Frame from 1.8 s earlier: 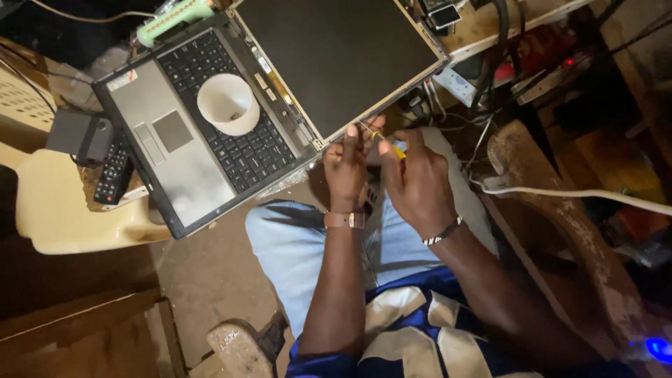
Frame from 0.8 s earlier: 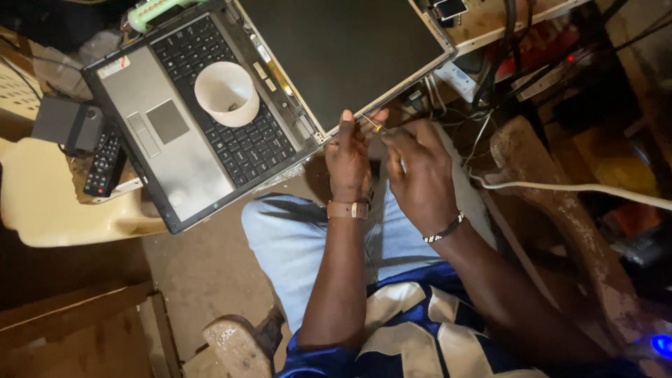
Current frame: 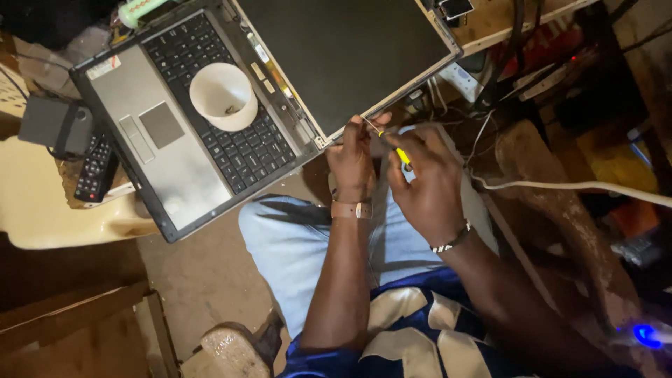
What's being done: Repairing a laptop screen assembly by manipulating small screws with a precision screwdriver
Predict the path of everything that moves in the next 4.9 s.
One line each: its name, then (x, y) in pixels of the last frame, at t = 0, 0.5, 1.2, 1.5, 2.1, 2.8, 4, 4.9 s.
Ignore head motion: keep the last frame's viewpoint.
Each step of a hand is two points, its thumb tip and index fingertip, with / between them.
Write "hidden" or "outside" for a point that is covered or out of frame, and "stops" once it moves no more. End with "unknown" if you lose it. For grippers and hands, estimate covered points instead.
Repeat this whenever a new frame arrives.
yellow and black precision screwdriver: (394, 147) (383, 138) (387, 143) (385, 136) (394, 135) (387, 140) (386, 135) (396, 143)
left hand: (362, 120)/(367, 119) (361, 123)/(363, 118) (354, 121)/(365, 118) (356, 121)/(367, 115) (353, 121)/(370, 113) (347, 110)/(360, 113) (347, 112)/(361, 116) (349, 120)/(367, 118)
right hand: (394, 151)/(387, 136) (389, 151)/(382, 139) (376, 150)/(381, 124) (396, 137)/(389, 131) (399, 128)/(397, 133) (389, 142)/(383, 129) (389, 140)/(386, 131) (394, 143)/(383, 128)

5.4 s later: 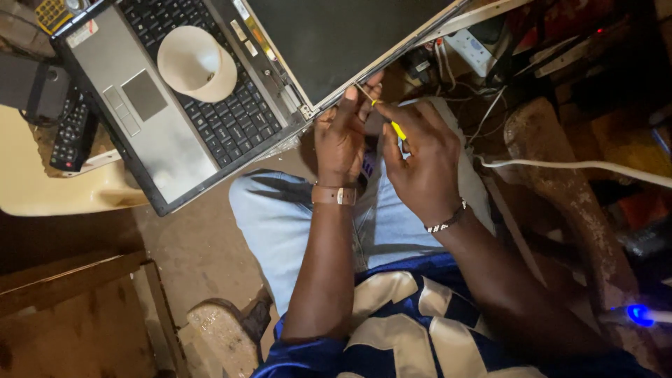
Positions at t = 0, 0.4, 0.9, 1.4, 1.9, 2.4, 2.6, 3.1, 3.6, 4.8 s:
open gray laptop with exposed screen frame: (245, 53) (246, 52) (247, 51) (247, 51) (247, 50) (248, 46) (251, 48) (244, 54) (257, 45) (252, 52)
left hand: (354, 90)/(362, 105) (352, 94)/(362, 90) (356, 83)/(369, 89) (357, 87)/(367, 92) (357, 87)/(369, 88) (406, 89)/(400, 68) (407, 65)/(402, 73) (389, 81)/(409, 61) (355, 126)/(341, 112) (340, 104)/(353, 74)
right hand: (388, 126)/(377, 105) (393, 120)/(379, 104) (395, 119)/(384, 97) (390, 116)/(384, 105) (396, 107)/(389, 106) (393, 110)/(381, 102) (395, 108)/(381, 93) (395, 106)/(387, 94) (395, 117)/(396, 102) (387, 128)/(383, 111)

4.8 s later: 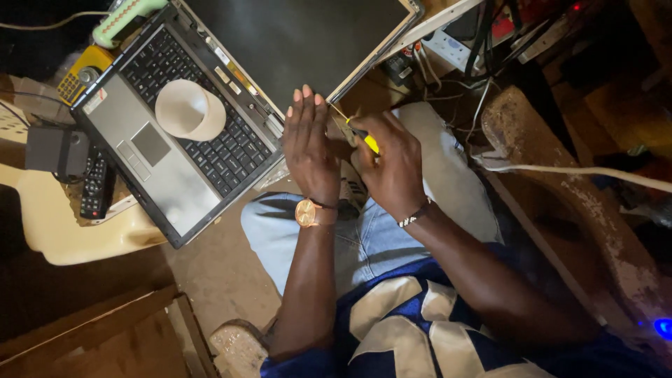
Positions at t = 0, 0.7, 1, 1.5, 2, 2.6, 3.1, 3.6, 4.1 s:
left hand: (317, 122)/(322, 95) (322, 123)/(321, 94) (326, 141)/(331, 137) (313, 108)/(326, 103) (329, 110)/(333, 114) (326, 108)/(323, 103) (329, 116)/(327, 102) (329, 116)/(326, 104) (324, 101)/(321, 109)

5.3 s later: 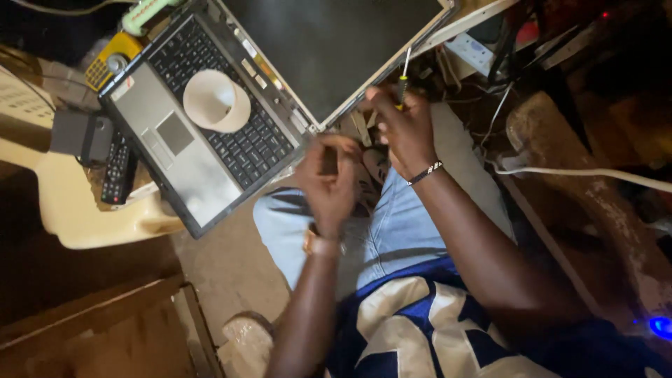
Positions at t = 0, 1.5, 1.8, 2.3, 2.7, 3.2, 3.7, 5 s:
yellow and black precision screwdriver: (402, 88) (389, 125) (387, 123) (378, 126) (373, 126) (377, 124) (381, 127) (389, 126)
left hand: (348, 147)/(354, 150) (345, 105)/(357, 107) (345, 109)/(354, 110) (348, 107)/(357, 112) (344, 106)/(355, 130) (343, 103)/(354, 133) (346, 102)/(359, 111) (349, 101)/(356, 121)
right hand: (368, 89)/(371, 97) (388, 126)/(377, 114) (386, 123)/(371, 111) (379, 134)/(366, 121) (369, 123)/(358, 105) (382, 119)/(373, 106) (377, 130)/(371, 123) (389, 125)/(381, 119)

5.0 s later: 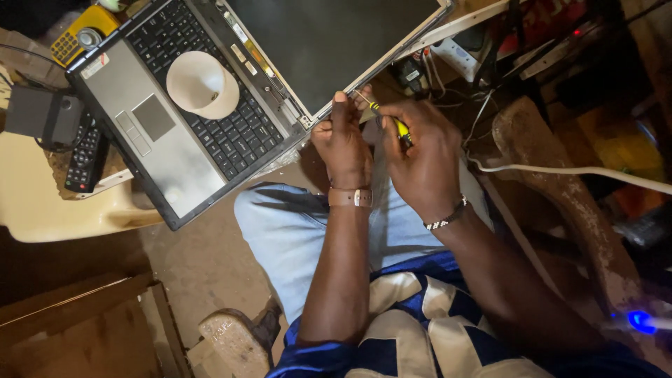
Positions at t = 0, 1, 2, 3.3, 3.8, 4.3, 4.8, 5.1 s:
yellow and black precision screwdriver: (388, 118) (385, 122) (389, 143) (385, 141) (369, 138) (356, 134) stops
left hand: (345, 93)/(351, 114) (343, 94)/(353, 100) (339, 114)/(349, 100) (309, 120)/(329, 114) (305, 114)/(324, 114) (310, 114)/(317, 114) stops
right hand: (388, 117)/(381, 110) (386, 120)/(379, 111) (394, 148)/(385, 129) (387, 149)/(378, 130) (370, 144)/(357, 123) (360, 143)/(348, 126) (361, 143)/(341, 127) (367, 142)/(344, 131)

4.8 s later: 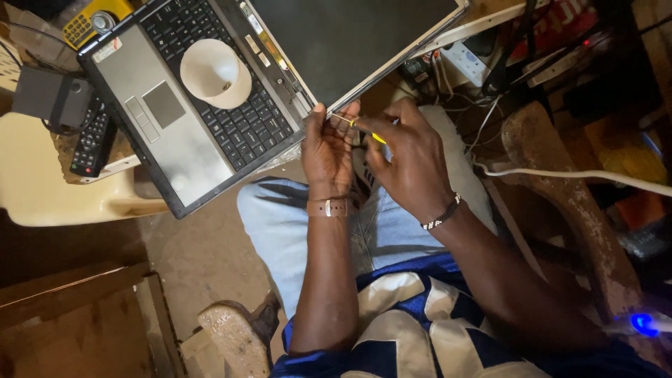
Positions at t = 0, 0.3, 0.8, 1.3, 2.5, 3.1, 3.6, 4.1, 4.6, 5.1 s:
yellow and black precision screwdriver: (366, 130) (369, 130) (376, 103) (374, 103) (372, 102) (369, 103) (369, 103) (369, 107) stops
right hand: (374, 140)/(356, 123) (380, 139)/(358, 128) (381, 96)/(369, 105) (368, 104)/(372, 111) (373, 99)/(367, 106) (375, 106)/(363, 104) (371, 108)/(363, 102) (378, 113)/(365, 105) stops

